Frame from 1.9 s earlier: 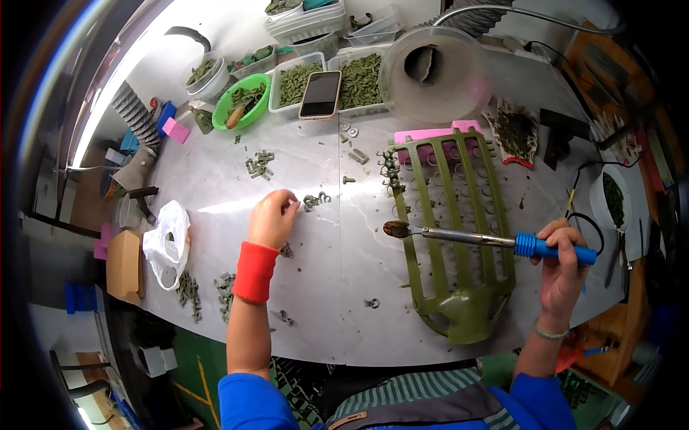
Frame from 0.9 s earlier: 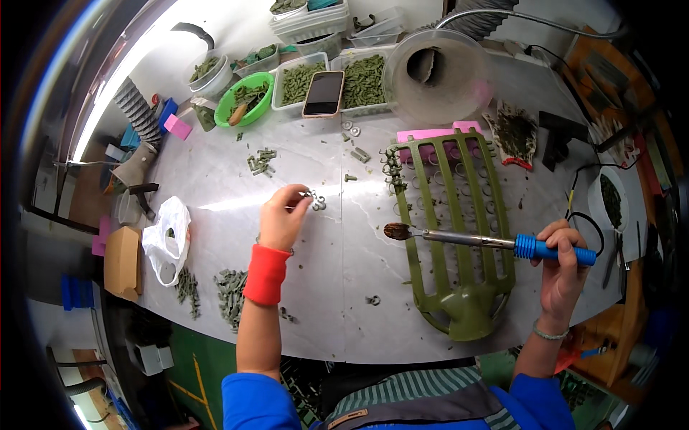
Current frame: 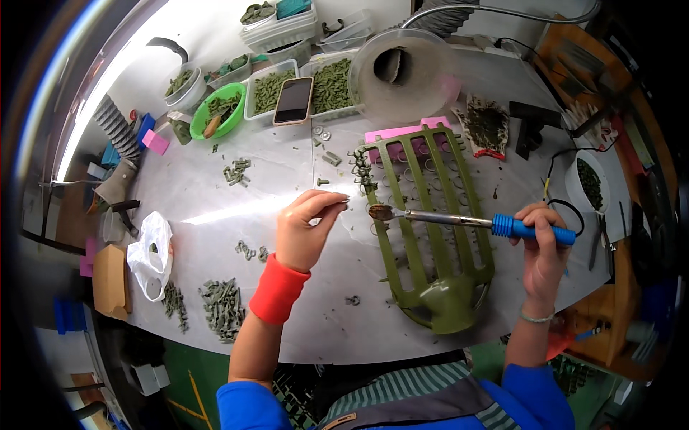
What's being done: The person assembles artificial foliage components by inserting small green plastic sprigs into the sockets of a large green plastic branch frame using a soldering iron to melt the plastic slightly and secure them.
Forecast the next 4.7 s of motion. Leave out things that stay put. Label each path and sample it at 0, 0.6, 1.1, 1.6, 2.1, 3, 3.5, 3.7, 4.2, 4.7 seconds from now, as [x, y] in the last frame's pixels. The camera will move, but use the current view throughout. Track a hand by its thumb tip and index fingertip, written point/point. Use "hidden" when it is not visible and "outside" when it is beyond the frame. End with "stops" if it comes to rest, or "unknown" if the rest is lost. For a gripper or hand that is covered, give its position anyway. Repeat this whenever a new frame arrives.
blue-handled soldering iron: [474, 223] [464, 212] [465, 235] [471, 235] [470, 216] [474, 243] [475, 228] [469, 225] [475, 250] [476, 251]
small green ring sprig: [346, 202] [364, 189] hidden hidden hidden hidden hidden hidden hidden hidden
small green ring sprig: [247, 252] [247, 252] [240, 248] [265, 224] [384, 199] hidden hidden hidden hidden hidden
small green ring sprig: hidden hidden hidden hidden [255, 240] [262, 232] [382, 210] [383, 208] hidden hidden
left hand: [341, 208]/[344, 198] [359, 193]/[362, 183] [238, 248]/[238, 239] [264, 226]/[265, 220] [365, 200]/[369, 194] [264, 234]/[261, 229] [366, 210]/[371, 202] [368, 210]/[373, 202] [264, 236]/[263, 228] [253, 254]/[250, 251]
right hand: [541, 219]/[530, 225] [522, 209]/[513, 213] [538, 222]/[527, 232] [542, 225]/[531, 233] [527, 212]/[516, 215] [544, 232]/[535, 239] [535, 223]/[524, 227] [524, 219]/[514, 223] [544, 235]/[535, 244] [547, 240]/[538, 248]

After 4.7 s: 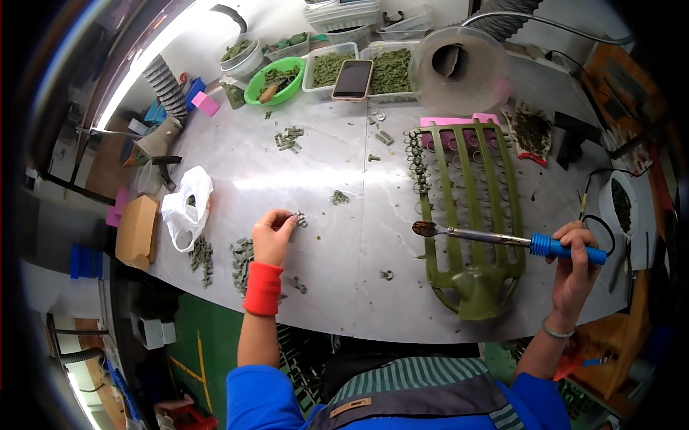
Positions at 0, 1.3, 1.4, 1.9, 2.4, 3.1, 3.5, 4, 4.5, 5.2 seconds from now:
blue-handled soldering iron: [510, 240] [527, 219] [529, 229] [514, 227] [529, 215] [531, 221] [523, 172] [522, 167] [523, 195] [527, 193]
small green ring sprig: [299, 218] [421, 184] [420, 202] [426, 196] [403, 158] [401, 176] [437, 136] [435, 133] hidden hidden
small green ring sprig: hidden [306, 218] [306, 218] [306, 218] [306, 218] [306, 218] [306, 218] [306, 218] [306, 218] [390, 170]
left hand: [292, 218]/[290, 215] [407, 189]/[413, 180] [406, 208]/[413, 200] [412, 200]/[419, 194] [389, 159]/[393, 151] [391, 178]/[395, 171] [430, 132]/[432, 127] [428, 132]/[432, 125] [298, 213]/[301, 205] [380, 177]/[381, 169]
right hand: [577, 238]/[567, 245] [583, 225]/[573, 228] [587, 237]/[578, 241] [568, 230]/[557, 233] [585, 226]/[573, 230] [589, 231]/[578, 233] [572, 181]/[561, 180] [567, 174]/[556, 174] [588, 205]/[578, 209] [586, 204]/[576, 204]

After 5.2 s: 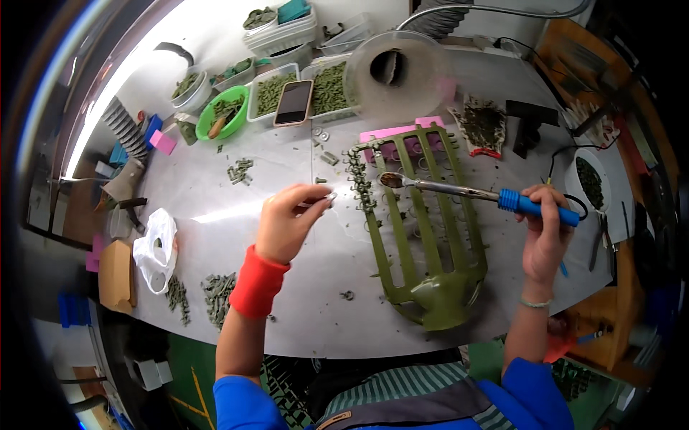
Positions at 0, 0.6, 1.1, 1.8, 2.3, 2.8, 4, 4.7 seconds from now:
blue-handled soldering iron: [480, 195] [471, 173] [485, 196] [483, 209] [486, 212] [487, 215] [489, 216] [491, 207]
small green ring sprig: [331, 196] [387, 154] hidden hidden hidden hidden hidden hidden
small green ring sprig: hidden hidden [293, 225] [277, 239] [282, 262] [271, 253] [273, 243] [275, 217]
left hand: [326, 202]/[326, 194] [377, 155]/[380, 149] [289, 193]/[288, 185] [268, 238]/[267, 233] [266, 253]/[264, 245] [266, 250]/[266, 248] [269, 260]/[266, 250] [276, 224]/[274, 213]
right hand: [547, 196]/[536, 198] [522, 174]/[511, 176] [552, 197]/[541, 201] [558, 206]/[547, 212] [564, 209]/[551, 215] [566, 211]/[554, 218] [568, 214]/[557, 217] [561, 208]/[551, 210]

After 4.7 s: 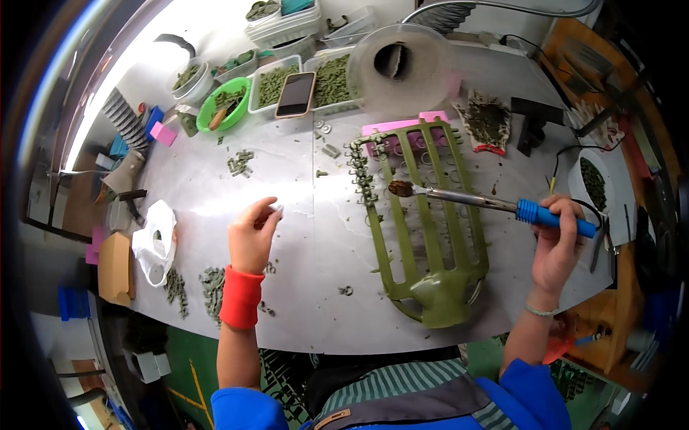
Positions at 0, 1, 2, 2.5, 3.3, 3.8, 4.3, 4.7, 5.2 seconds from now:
blue-handled soldering iron: [495, 204] [483, 188] [489, 212] [494, 204] [493, 196] [498, 213] [501, 221] [503, 229] [508, 241]
small green ring sprig: [277, 209] [383, 157] hidden hidden hidden hidden hidden hidden hidden
small green ring sprig: [270, 267] hidden [277, 265] [351, 199] [388, 159] hidden hidden hidden hidden
left hand: [278, 216]/[275, 204] [376, 160]/[379, 149] [277, 269]/[271, 267] [344, 205]/[346, 194] [381, 167]/[386, 156] [340, 290]/[349, 277] [338, 292]/[342, 283] [329, 279]/[330, 264] [237, 176]/[252, 158]
right hand: [566, 208]/[556, 210] [545, 189]/[536, 190] [568, 208]/[556, 215] [561, 205]/[551, 209] [557, 198]/[547, 199] [575, 213]/[562, 218] [575, 224]/[563, 228] [580, 227]/[569, 233] [586, 236]/[576, 246]

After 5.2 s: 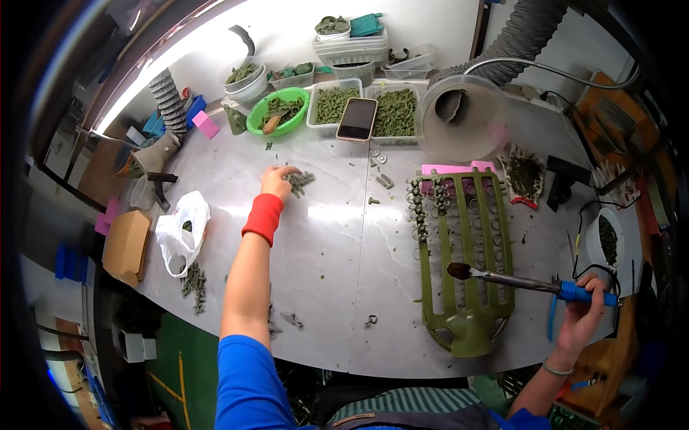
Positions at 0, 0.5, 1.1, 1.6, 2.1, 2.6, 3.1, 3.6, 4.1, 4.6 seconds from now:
bunch of green U-shaped pieces: [298, 181] [358, 235] [355, 256] stops
green U-shaped piece: hidden hidden [353, 224] [358, 241] [372, 262] [373, 277] [371, 276] [368, 289] [364, 295] [366, 297]
left hand: [279, 184]/[296, 170] [352, 231]/[353, 221] [353, 225]/[356, 213] [356, 246]/[360, 232] [362, 273]/[373, 269] [361, 283]/[362, 281] [359, 286]/[365, 282] [359, 295]/[358, 282] [360, 300]/[359, 279] [361, 301]/[364, 287]

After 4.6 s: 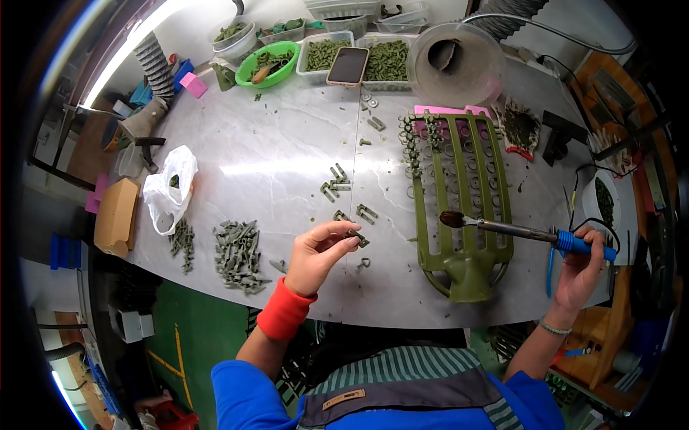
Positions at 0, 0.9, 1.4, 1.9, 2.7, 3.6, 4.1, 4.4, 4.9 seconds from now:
green U-shaped piece: [357, 239] [356, 240] [359, 254] [355, 257] [332, 206] [328, 186] stops
left hand: [353, 243]/[355, 227] [349, 246]/[357, 234] [345, 251]/[356, 241] [344, 256]/[352, 251] [325, 210]/[331, 173] [322, 192]/[321, 146] [317, 194]/[317, 146] stops

